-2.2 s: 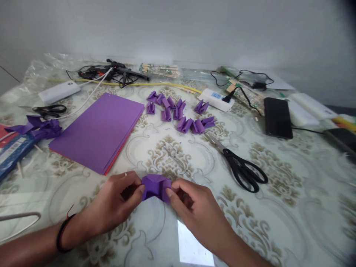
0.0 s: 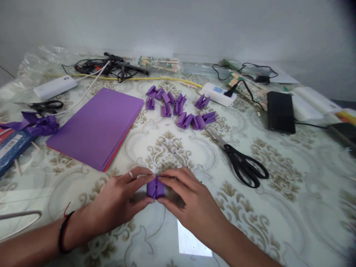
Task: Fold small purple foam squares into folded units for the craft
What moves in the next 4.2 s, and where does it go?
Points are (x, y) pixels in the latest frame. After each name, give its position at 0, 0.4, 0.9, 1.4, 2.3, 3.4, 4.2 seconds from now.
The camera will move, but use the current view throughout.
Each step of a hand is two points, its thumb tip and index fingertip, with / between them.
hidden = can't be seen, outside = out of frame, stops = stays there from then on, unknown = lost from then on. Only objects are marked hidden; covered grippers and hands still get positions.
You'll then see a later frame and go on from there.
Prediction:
left hand: (149, 194)/(156, 179) (151, 195)/(159, 183) (148, 197)/(158, 195) (149, 193)/(154, 182) (152, 194)/(159, 189) (150, 191)/(158, 192) (151, 192)/(157, 188)
right hand: (160, 194)/(156, 181) (160, 194)/(157, 184) (161, 195)/(158, 192) (166, 188)/(160, 181) (161, 193)/(155, 188) (162, 190)/(159, 187) (164, 187)/(158, 192)

